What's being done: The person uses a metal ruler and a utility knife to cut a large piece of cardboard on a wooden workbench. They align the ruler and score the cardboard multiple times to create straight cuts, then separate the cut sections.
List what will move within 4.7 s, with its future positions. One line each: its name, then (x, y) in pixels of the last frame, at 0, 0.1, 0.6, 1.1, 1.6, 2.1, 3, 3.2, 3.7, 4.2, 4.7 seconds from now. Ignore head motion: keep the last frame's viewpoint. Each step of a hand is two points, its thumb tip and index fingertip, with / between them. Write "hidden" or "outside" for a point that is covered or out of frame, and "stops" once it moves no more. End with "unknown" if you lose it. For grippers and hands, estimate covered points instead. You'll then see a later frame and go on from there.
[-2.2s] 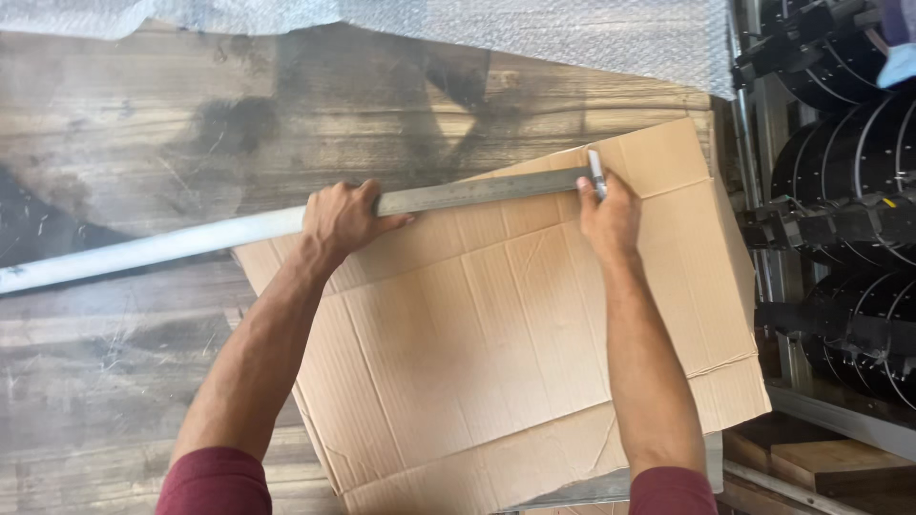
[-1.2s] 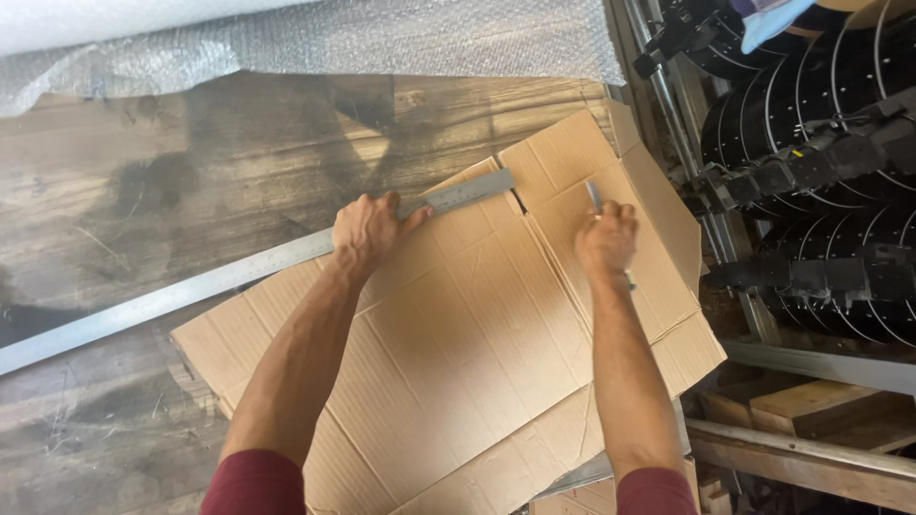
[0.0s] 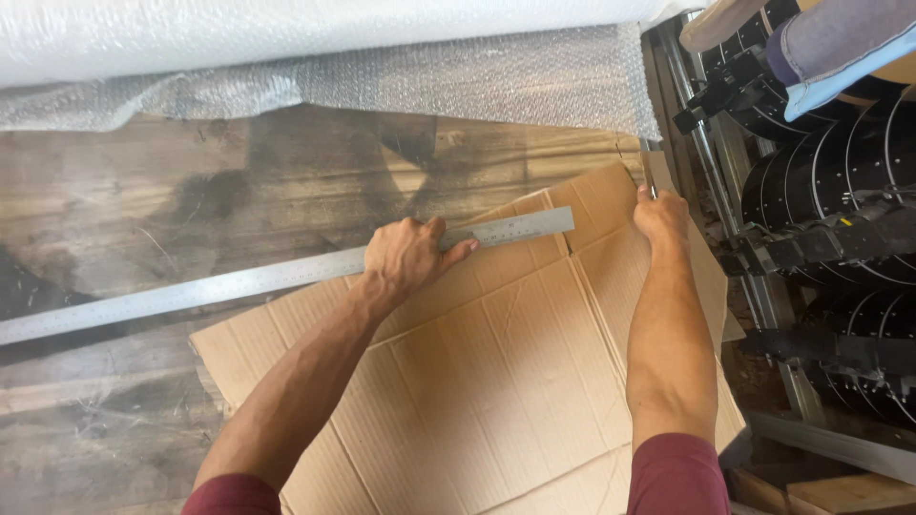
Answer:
long steel ruler: (293, 273) (291, 270) (264, 260) (257, 265) (235, 267) (239, 274) (217, 296) (226, 299) (226, 299) (231, 301) (243, 296)
yellow and black utility knife: (653, 195) (655, 192) (642, 190) (617, 230) (573, 246) (522, 243) (523, 236) (520, 237) (504, 238) (494, 234) (498, 232)
large flattened cardboard box: (494, 365) (493, 363) (475, 357) (501, 348) (522, 344) stops
left hand: (472, 244)/(430, 243) (473, 243)/(432, 242) (431, 238)/(397, 238) (406, 249)/(374, 239) (407, 251)/(381, 238) (421, 246)/(399, 231) (380, 259)/(343, 248) (372, 265)/(338, 254) (350, 268)/(316, 262) (343, 273)/(307, 270) (376, 270)/(352, 260)
right hand: (646, 188)/(657, 201) (647, 187)/(654, 201) (630, 190)/(649, 202) (593, 203)/(619, 209) (546, 222)/(566, 214) (485, 219)/(500, 204) (491, 207)/(502, 195) (485, 212)/(500, 196) (455, 224)/(473, 207) (453, 226)/(458, 209) (453, 226)/(460, 208)

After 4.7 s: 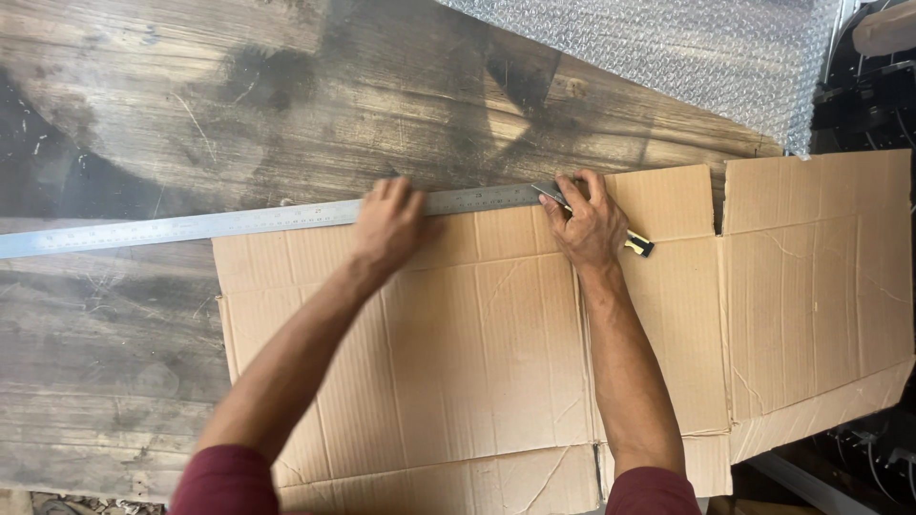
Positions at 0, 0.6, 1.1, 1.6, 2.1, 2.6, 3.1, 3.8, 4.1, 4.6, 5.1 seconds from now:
long steel ruler: (289, 217) (292, 224) (285, 224) (291, 224) (311, 221) (313, 219) (303, 218) (276, 227) (233, 229) (235, 209) (280, 231)
left hand: (439, 223)/(416, 204) (504, 215)/(480, 196) (501, 214)/(478, 197) (505, 212)/(481, 192) (506, 208)/(476, 193) (504, 209)/(472, 193) (456, 216)/(425, 189) (462, 219)/(425, 190) (474, 220)/(439, 195) (490, 216)/(455, 189) (464, 227)/(428, 206)

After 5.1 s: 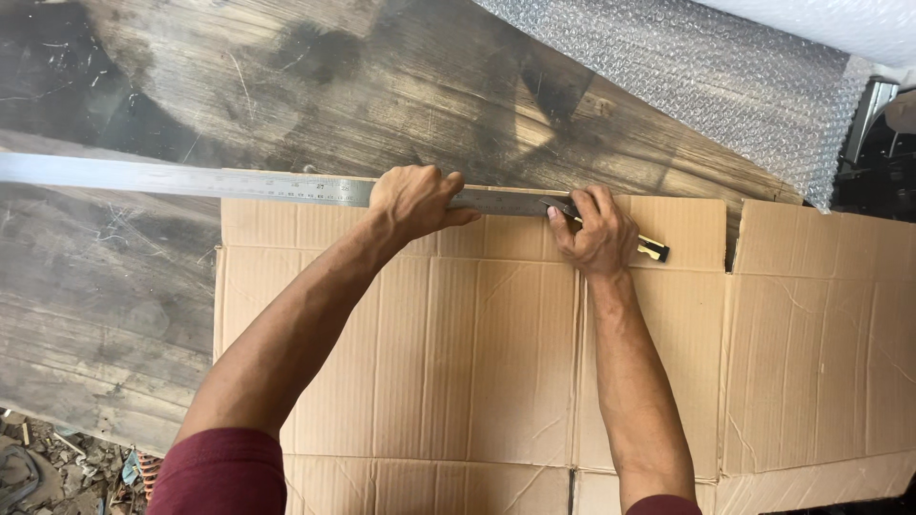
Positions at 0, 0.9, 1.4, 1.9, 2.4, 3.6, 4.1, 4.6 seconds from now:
long steel ruler: (296, 187) (307, 204) (304, 204) (302, 194) (306, 181) (315, 182) stops
left hand: (474, 217)/(443, 192) (465, 216)/(446, 191) (431, 216)/(407, 192) (442, 214)/(419, 186) (435, 203)/(409, 179) (434, 201)/(411, 188) stops

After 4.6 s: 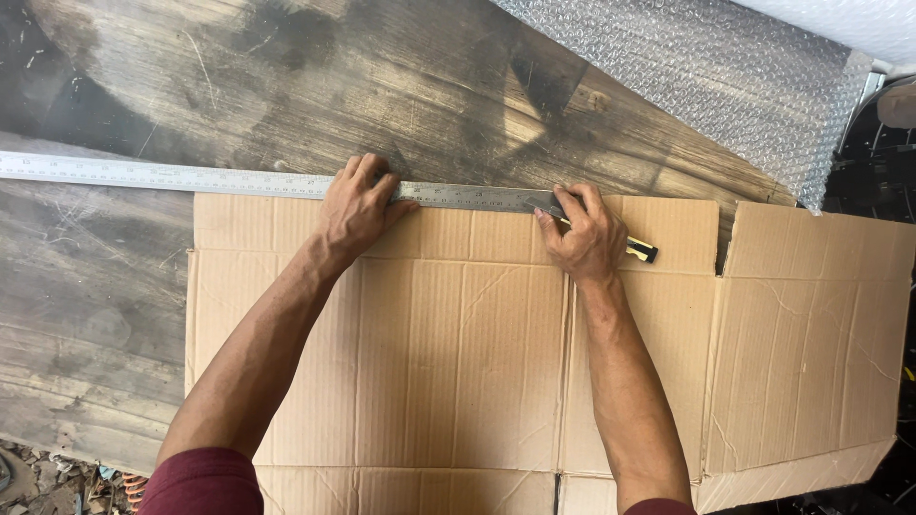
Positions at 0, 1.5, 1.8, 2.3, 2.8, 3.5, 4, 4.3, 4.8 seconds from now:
long steel ruler: (289, 185) (297, 186) (301, 186) (309, 185) (314, 186) (325, 184) stops
yellow and black utility knife: (593, 232) (588, 241) (586, 254) (583, 255) (609, 277) (609, 244) (591, 245) (584, 242) (582, 243)
left hand: (417, 202)/(393, 185) (411, 202)/(404, 190) (413, 204)/(406, 192) (445, 193)/(452, 190) (584, 233)/(555, 225) (563, 256)/(555, 207) (574, 273)/(558, 212) (562, 272)/(562, 214) (562, 272)/(562, 215)
right hand: (538, 212)/(555, 191) (541, 212)/(566, 194) (541, 224)/(568, 202) (543, 227)/(566, 207) (548, 232)/(565, 205) (607, 253)/(611, 226) (588, 253)/(595, 223) (583, 258)/(588, 228) (582, 260)/(585, 229)

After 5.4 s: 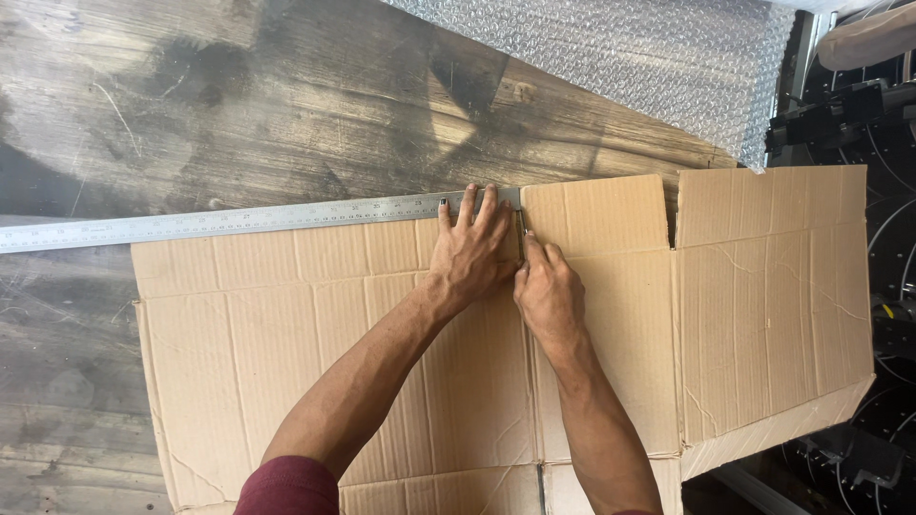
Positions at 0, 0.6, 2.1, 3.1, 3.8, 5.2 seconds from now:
long steel ruler: (261, 217) (255, 219) (297, 218) (356, 211) (344, 215) (183, 184)
yellow and black utility knife: (527, 246) (566, 235) (589, 215) (603, 219) (564, 205) (417, 188)
large flattened cardboard box: (514, 352) (514, 352) (514, 352) (514, 352) (514, 352) (430, 356)
left hand: (516, 268)/(506, 209) (523, 266)/(507, 211) (536, 213)/(517, 199) (539, 213)/(522, 192) (464, 221)/(430, 202) (308, 200)/(270, 171)
right hand: (528, 267)/(527, 238) (561, 241)/(570, 210) (563, 210)/(587, 206) (587, 207)/(601, 200) (553, 209)/(560, 183) (405, 189)/(416, 169)

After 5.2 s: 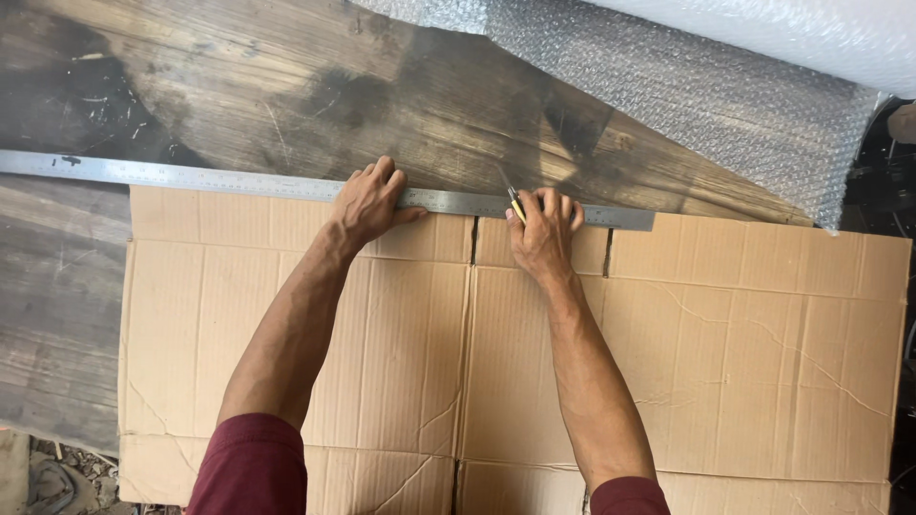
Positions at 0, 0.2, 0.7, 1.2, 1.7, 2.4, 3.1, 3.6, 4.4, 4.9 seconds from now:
long steel ruler: (326, 190) (324, 192) (364, 198) (367, 195) (355, 192) (353, 192) (354, 194) (371, 194) (402, 195) (434, 197)
yellow and black utility knife: (520, 213) (520, 213) (521, 215) (527, 214) (512, 210) (513, 204) (514, 203) (515, 203) (637, 213) (641, 210)
left hand: (423, 214)/(395, 185) (426, 213)/(398, 191) (486, 220)/(467, 202) (458, 214)/(438, 196) (435, 211)/(418, 190) (436, 211)/(417, 188) (437, 213)/(419, 189) (437, 213)/(417, 190) (438, 212)/(420, 191) (624, 224)/(622, 210)
right hand: (510, 212)/(520, 196) (511, 212)/(522, 197) (512, 214)/(520, 197) (511, 208)/(524, 196) (489, 207)/(507, 193) (485, 203)/(511, 193) (483, 202)/(513, 193) (485, 204)/(514, 193) (624, 213)/(635, 212) (629, 210)/(637, 213)

